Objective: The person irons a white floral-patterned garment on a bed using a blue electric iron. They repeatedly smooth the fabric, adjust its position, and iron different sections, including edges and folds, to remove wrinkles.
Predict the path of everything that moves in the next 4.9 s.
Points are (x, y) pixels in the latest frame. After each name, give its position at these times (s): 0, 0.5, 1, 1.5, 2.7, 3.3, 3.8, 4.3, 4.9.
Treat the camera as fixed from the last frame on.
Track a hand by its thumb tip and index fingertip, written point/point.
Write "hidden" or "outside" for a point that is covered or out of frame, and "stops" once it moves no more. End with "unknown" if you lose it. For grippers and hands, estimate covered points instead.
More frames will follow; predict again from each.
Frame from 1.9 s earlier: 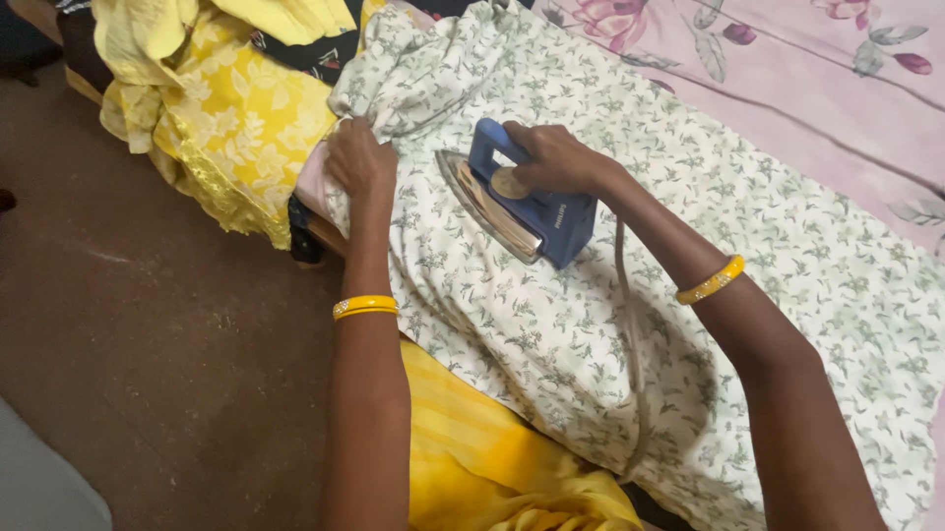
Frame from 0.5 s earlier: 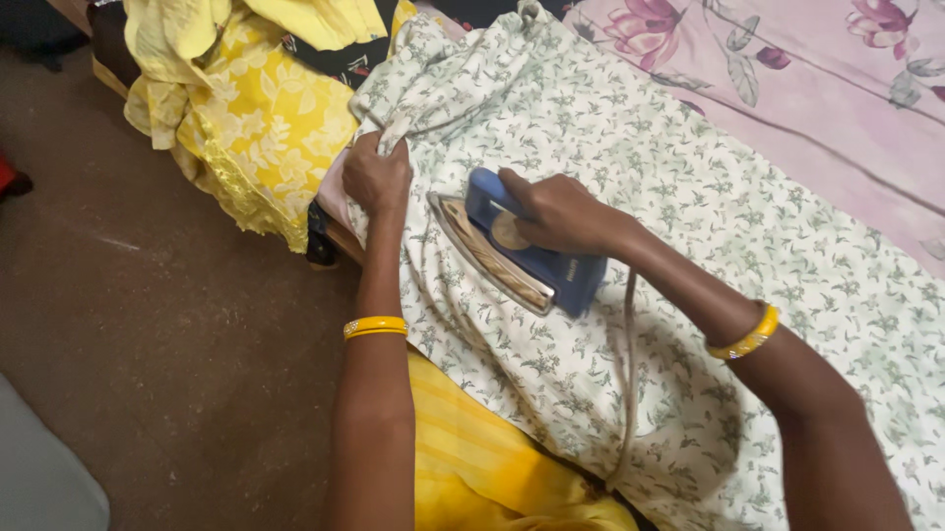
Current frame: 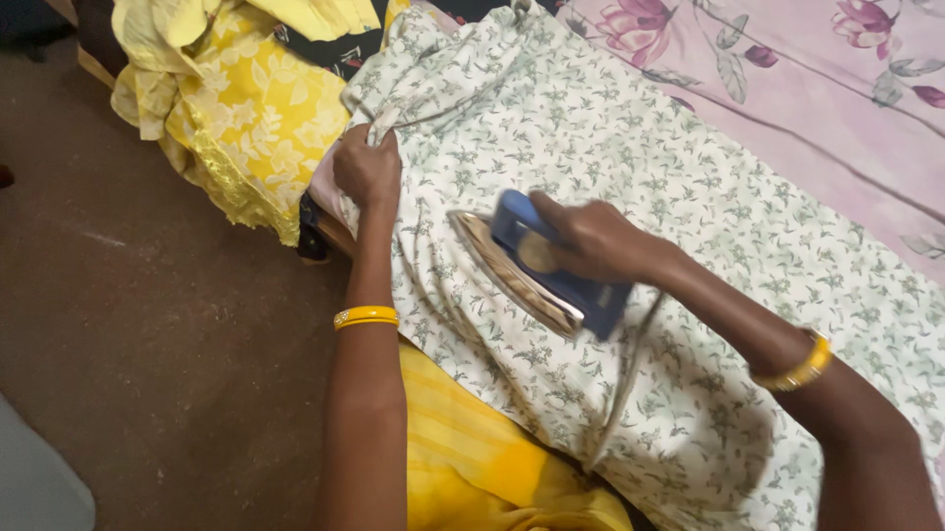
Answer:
blue electric iron: (543, 270) (530, 234) (563, 235) (589, 222) (610, 191) (714, 283) (670, 196) (737, 262) (725, 222)
white floral-patterned garment: (635, 258) (639, 265) (638, 272) (613, 263) stops
left hand: (389, 136)/(373, 133) (389, 137)/(371, 132) (389, 141)/(368, 132) (516, 182)/(492, 131) (517, 195)/(490, 158) (518, 196)/(491, 158) (628, 255)/(607, 209) stops
right hand: (549, 249)/(531, 191) (529, 207)/(526, 165) (555, 210)/(562, 181) (584, 195)/(595, 168) (608, 173)/(627, 132) (704, 260)/(735, 220) (669, 173)/(703, 136) (729, 242)/(761, 211) (724, 204)/(762, 158)

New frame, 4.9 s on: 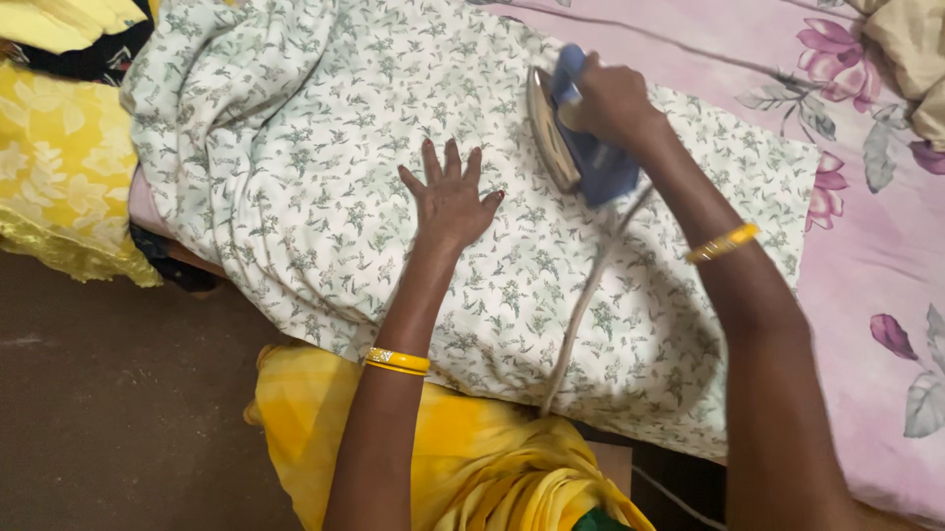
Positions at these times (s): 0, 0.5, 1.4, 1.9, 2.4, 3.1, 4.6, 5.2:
blue electric iron: (582, 128) (622, 143) (673, 159) (688, 169) (725, 169) (783, 208) (899, 236) (918, 229)
left hand: (500, 193)/(473, 149) (498, 193)/(471, 148) (496, 195)/(471, 151) (493, 194)/(470, 150) (604, 216)/(602, 156) (621, 235)/(612, 186) (610, 231)/(602, 186) (581, 239)/(580, 201)
right hand: (575, 110)/(597, 54) (615, 126)/(646, 81) (661, 142)/(698, 112) (674, 155)/(717, 106) (715, 147)/(756, 115) (772, 188)/(818, 165) (940, 236)/(938, 246) (769, 146)/(767, 133)

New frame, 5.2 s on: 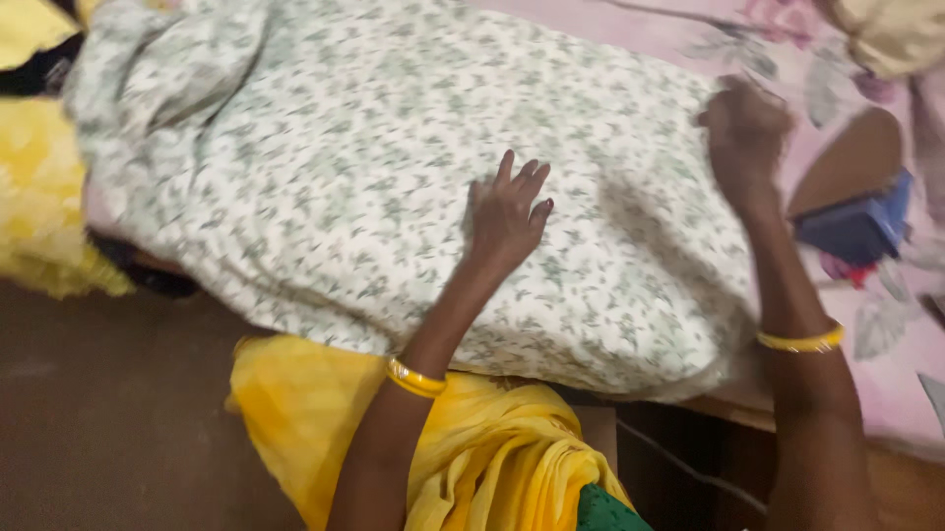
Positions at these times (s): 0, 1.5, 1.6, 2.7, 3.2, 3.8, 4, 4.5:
white floral-patterned garment: (421, 184) (448, 125) (473, 123) (570, 144) (606, 137) (599, 148) (604, 152) (608, 154)
left hand: (547, 208)/(544, 171) (368, 266)/(367, 264) (460, 284)/(466, 284) (639, 308)/(631, 287) (586, 291)/(579, 268) (526, 226)/(522, 217) (492, 176)/(473, 150) (409, 112)/(397, 93)
right hand: (722, 105)/(720, 92) outside outside (726, 57)/(731, 56) (569, 212)/(591, 204) (595, 260)/(600, 264) (597, 280)/(593, 273) (535, 246)/(552, 242)

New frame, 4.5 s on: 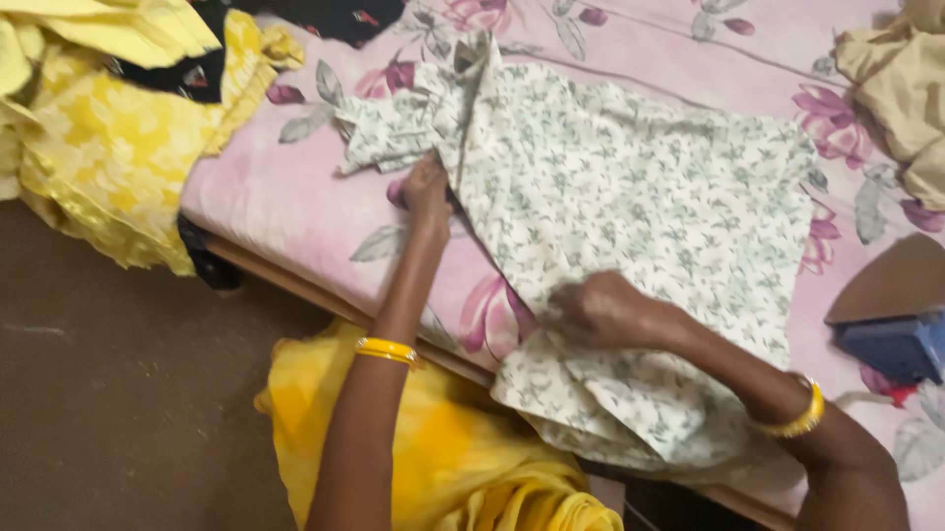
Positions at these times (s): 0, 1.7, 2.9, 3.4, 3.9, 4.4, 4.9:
white floral-patterned garment: (628, 236) (608, 194) (615, 211) (609, 211) (514, 111) (520, 122) (558, 160)
left hand: (444, 171)/(436, 152) (480, 153)/(469, 163) (407, 157)/(404, 92) (372, 118)/(380, 116) (193, 97)/(197, 83) (183, 115)/(198, 93) (158, 136)/(165, 129)
right hand: (549, 316)/(565, 314) outside/(489, 0) (553, 63)/(575, 36) (552, 55)/(560, 50) unknown

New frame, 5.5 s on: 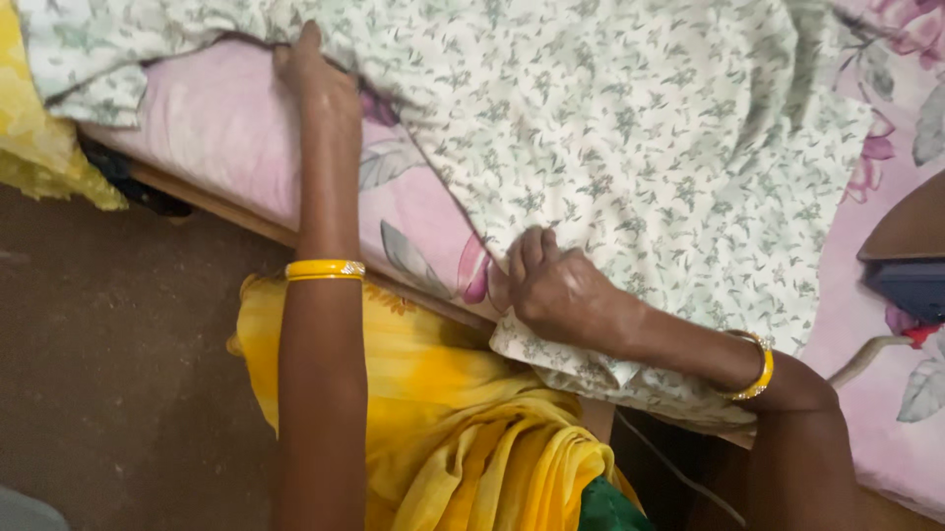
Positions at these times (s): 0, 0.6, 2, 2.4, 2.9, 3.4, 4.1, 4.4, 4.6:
white floral-patterned garment: (605, 133) (552, 123) (604, 185) (573, 172) (551, 148) (534, 148) (549, 140) (545, 147) (551, 157)
left hand: (317, 30)/(298, 31) (248, 25)/(224, 16) (581, 336)/(621, 305) (589, 312)/(636, 298) (592, 312)/(602, 272) (572, 306)/(563, 258) (520, 289)/(513, 261) (525, 335)/(515, 310) (532, 347)/(521, 323)
right hand: (520, 273)/(516, 242) (489, 298)/(488, 284) unknown

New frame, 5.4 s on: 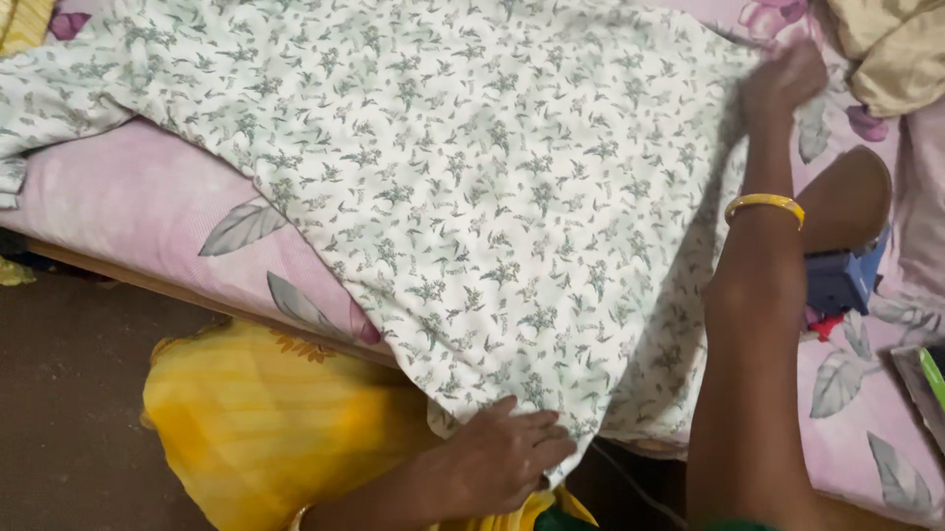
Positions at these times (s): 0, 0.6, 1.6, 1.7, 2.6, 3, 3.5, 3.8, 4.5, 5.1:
blue electric iron: (843, 236) (843, 236) (843, 236) (843, 236) (843, 236) (843, 236) (843, 236) (843, 236) (803, 240) (559, 368)
white floral-patterned garment: (465, 162) (477, 202) (443, 160) (442, 181) (458, 97) (474, 139) (488, 168) stops
left hand: (539, 475)/(568, 442) (532, 445)/(575, 414) (363, 283)/(382, 252) (254, 226)/(256, 193) (592, 365)/(602, 345) (578, 394)/(603, 367) (552, 312)/(559, 250) (542, 300)/(543, 237) (528, 275)/(521, 224) (318, 221)/(258, 191)
right hand: (789, 42)/(786, 49) (586, 157)/(603, 162) (715, 30)/(729, 51) outside/(737, 6) (794, 4)/(798, 14) unknown

